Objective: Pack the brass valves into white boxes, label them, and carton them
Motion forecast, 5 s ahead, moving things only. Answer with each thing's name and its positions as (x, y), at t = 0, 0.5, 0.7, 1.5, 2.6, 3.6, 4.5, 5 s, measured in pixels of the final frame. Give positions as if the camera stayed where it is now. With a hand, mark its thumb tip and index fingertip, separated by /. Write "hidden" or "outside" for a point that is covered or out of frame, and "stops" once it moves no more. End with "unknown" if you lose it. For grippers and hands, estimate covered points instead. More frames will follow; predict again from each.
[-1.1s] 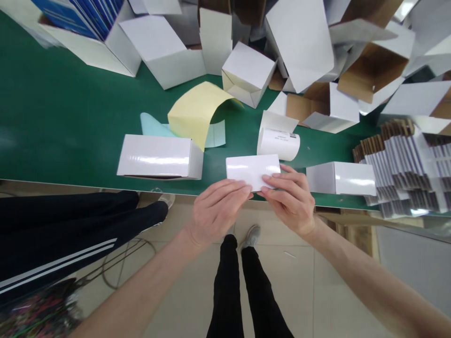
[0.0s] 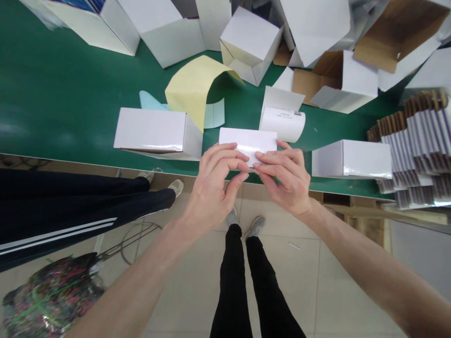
small closed white box: (248, 147) (249, 147) (248, 148) (247, 148) (246, 148) (247, 146) (311, 153) (301, 154)
left hand: (246, 175)/(250, 171) (243, 177)/(247, 176) (244, 176)/(247, 174) (244, 178)/(249, 179) (246, 169)/(239, 160) (237, 173)/(252, 159) (290, 178)/(291, 140) (169, 153)/(160, 115)
right hand: (258, 171)/(254, 169) (260, 174)/(253, 167) (259, 173)/(254, 168) (259, 172)/(253, 168) (252, 175)/(257, 166) (259, 172)/(251, 163) (319, 185)/(308, 176) (193, 70)/(203, 60)

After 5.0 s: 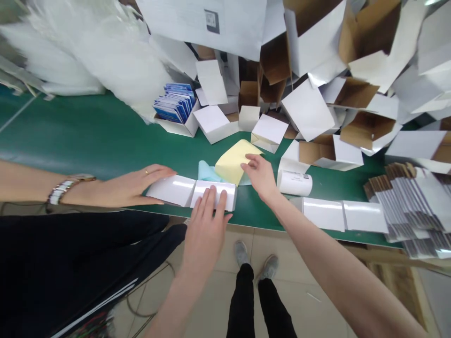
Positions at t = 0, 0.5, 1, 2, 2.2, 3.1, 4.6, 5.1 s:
small closed white box: (214, 195) (258, 204) stops
yellow sticker backing sheet: (236, 161) (282, 180) (286, 216) (206, 199) (184, 179) (199, 154) (219, 150) (219, 150)
left hand: (228, 214)/(226, 193) (249, 220)/(247, 208) (275, 241)/(268, 214) (153, 191)/(174, 171) (120, 155)/(137, 135) unknown
right hand: (243, 163)/(247, 153) (311, 195)/(314, 169) (320, 226)/(315, 194) (197, 198)/(195, 188) (156, 161)/(169, 161) (179, 164)/(182, 151) (168, 209)/(162, 209) (167, 210)/(162, 209)

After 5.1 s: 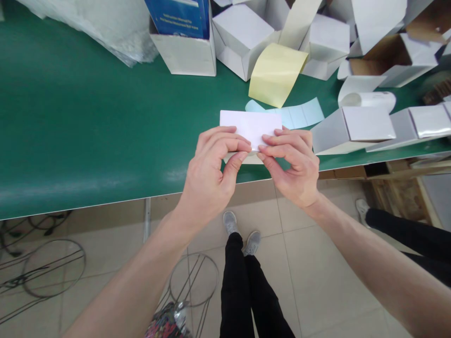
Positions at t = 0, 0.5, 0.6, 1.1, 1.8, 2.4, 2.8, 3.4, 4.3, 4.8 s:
small closed white box: (251, 132) (250, 132) (251, 132) (251, 134) (251, 131) (197, 134) (174, 132) stops
yellow sticker backing sheet: (276, 74) (276, 74) (276, 74) (276, 74) (276, 74) (276, 74) (276, 74) (276, 74) (263, 84) (261, 126)
blue-backed barcode label strip: (289, 115) (289, 115) (289, 115) (289, 115) (289, 115) (289, 115) (282, 115) (338, 142) (245, 135) (245, 135)
left hand: (244, 154)/(250, 153) (249, 156)/(250, 150) (249, 156)/(250, 149) (243, 160)/(255, 158) (235, 154)/(253, 138) (181, 163)/(199, 145) (161, 155)/(170, 127) (321, 108)/(307, 44) (271, 213)/(266, 203) (269, 104)/(283, 57)
right hand: (263, 155)/(260, 153) (264, 155)/(260, 153) (264, 155)/(260, 153) (264, 155)/(260, 151) (263, 154)/(257, 149) (248, 152)/(234, 141) (261, 103)/(280, 111) (421, 72)/(389, 73) (266, 85)/(284, 79) (291, 97)/(279, 76)

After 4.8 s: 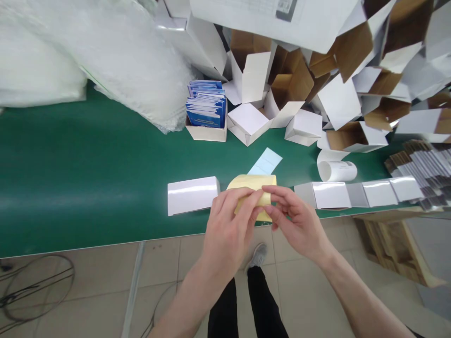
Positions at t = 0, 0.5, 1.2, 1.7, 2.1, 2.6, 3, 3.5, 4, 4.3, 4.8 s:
small closed white box: (326, 195) (326, 195) (326, 195) (324, 190) (317, 193) (319, 193) (319, 193) (321, 193) stops
yellow sticker backing sheet: (255, 191) (258, 202) (257, 142) (265, 148) stops
left hand: (255, 209)/(262, 194) (255, 206)/(266, 202) (256, 216)/(260, 206) (339, 219)/(353, 205) (326, 210)/(336, 202) (327, 209)/(335, 203) (329, 210)/(340, 206) (334, 219)/(342, 214) (334, 217)/(339, 213) (334, 214)/(337, 211) (335, 213)/(340, 208)
right hand: (267, 209)/(263, 190) (266, 210)/(263, 197) (288, 152)/(295, 126) (345, 212)/(348, 198) (335, 210)/(342, 206) (333, 210)/(342, 207) (330, 209)/(339, 206) (333, 210)/(340, 207) (335, 210)/(341, 207) stops

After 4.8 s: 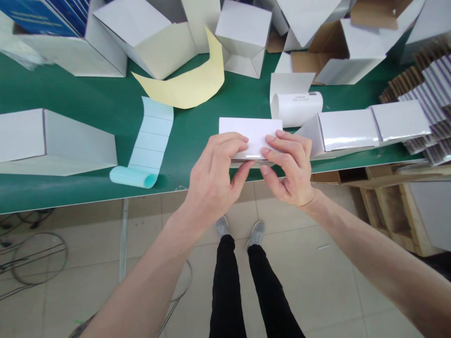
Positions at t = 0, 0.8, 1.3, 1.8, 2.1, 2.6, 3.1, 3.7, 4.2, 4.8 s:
blue-backed barcode label strip: (148, 145) (148, 145) (148, 145) (148, 145) (148, 145) (148, 145) (138, 146) hidden hidden hidden
left hand: (252, 164)/(248, 151) (243, 168)/(257, 157) (241, 170)/(256, 149) (255, 145)/(241, 141) (251, 131)/(238, 123) (218, 106)/(226, 108) (68, 123)/(71, 124) unknown
right hand: (261, 169)/(261, 154) (264, 161)/(262, 153) (284, 176)/(260, 152) (259, 184)/(254, 157) (256, 186)/(253, 135) unknown

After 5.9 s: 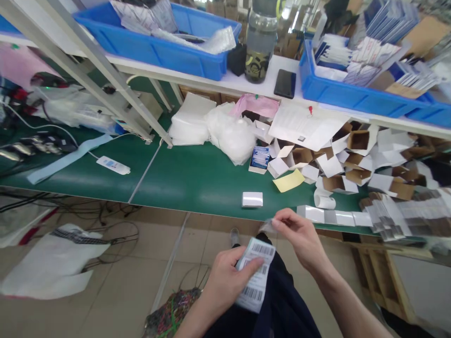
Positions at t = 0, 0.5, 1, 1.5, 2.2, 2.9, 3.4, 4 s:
blue-backed barcode label strip: (254, 273) (219, 278) (223, 272) (221, 275) (210, 283) (273, 251) (348, 274) (330, 301)
white barcode label: (268, 225) (253, 198) (252, 200) (252, 199) (252, 198) stops
white barcode label: hidden hidden hidden hidden hidden hidden (384, 255) (321, 210)
left hand: (261, 261)/(260, 263) (225, 254)/(224, 258) (229, 247)/(227, 253) (227, 250)/(225, 256) (216, 257)/(213, 264) (285, 254)/(285, 241) (378, 271)/(364, 272) (350, 276)/(332, 280)
right hand: (275, 220)/(275, 222) (253, 194)/(255, 195) (254, 194)/(256, 192) (254, 194)/(256, 192) (252, 193)/(254, 191) (294, 251)/(291, 245) (389, 256)/(388, 258) (322, 207)/(320, 207)

